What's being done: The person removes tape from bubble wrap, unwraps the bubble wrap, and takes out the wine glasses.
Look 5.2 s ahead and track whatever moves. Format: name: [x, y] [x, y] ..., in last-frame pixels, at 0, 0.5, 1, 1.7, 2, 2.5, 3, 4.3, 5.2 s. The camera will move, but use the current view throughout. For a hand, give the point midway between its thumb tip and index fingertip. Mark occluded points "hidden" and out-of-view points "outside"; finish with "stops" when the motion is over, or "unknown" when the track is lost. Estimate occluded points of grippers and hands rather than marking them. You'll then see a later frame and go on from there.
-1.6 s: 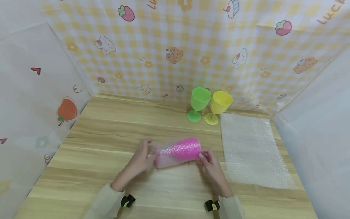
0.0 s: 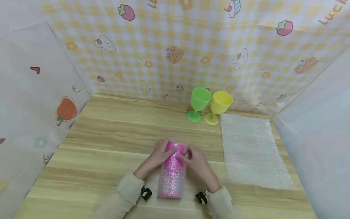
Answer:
right hand: [179, 157] [182, 157] [185, 157] [190, 159] [194, 159] [191, 148] [186, 147] [192, 144] [186, 140]

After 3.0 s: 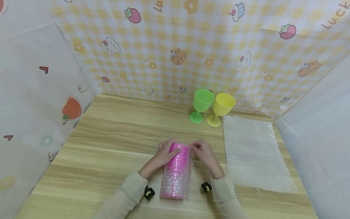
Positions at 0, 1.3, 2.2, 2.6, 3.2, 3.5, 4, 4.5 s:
left hand: [177, 149] [175, 149] [175, 148] [174, 147] [174, 146] [173, 145] [171, 144] [168, 145]
right hand: [188, 147] [194, 145] [189, 140] [196, 137] [182, 144] [181, 137] [182, 144] [181, 146]

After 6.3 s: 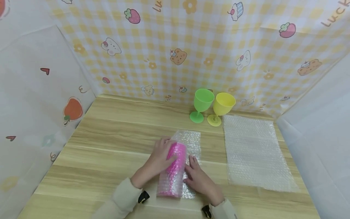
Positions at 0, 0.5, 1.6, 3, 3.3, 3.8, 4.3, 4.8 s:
pink plastic wine glass: [173, 165] [175, 162] [163, 162] [154, 161] [152, 160] [146, 159] [144, 160] [145, 165]
clear bubble wrap sheet: [179, 167] [185, 165] [176, 165] [169, 166] [168, 165] [166, 165] [165, 162] [165, 161]
left hand: [175, 149] [189, 170] [144, 143] [138, 149] [137, 144] [134, 145] [133, 140] [130, 143]

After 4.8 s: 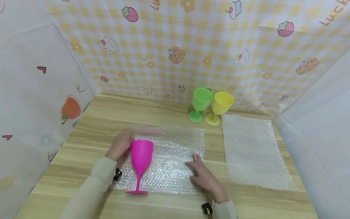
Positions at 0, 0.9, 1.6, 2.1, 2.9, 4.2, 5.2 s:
pink plastic wine glass: [141, 162] [141, 162] [141, 162] [151, 166] [160, 145] [179, 106] [181, 101]
left hand: [128, 142] [144, 131] [126, 175] [144, 187] [154, 164] [177, 115] [178, 123]

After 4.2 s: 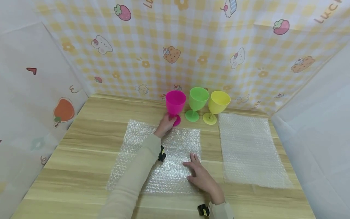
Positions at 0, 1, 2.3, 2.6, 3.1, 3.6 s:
left hand: [173, 115] [174, 123] [120, 151] [114, 170] [111, 166] [108, 157]

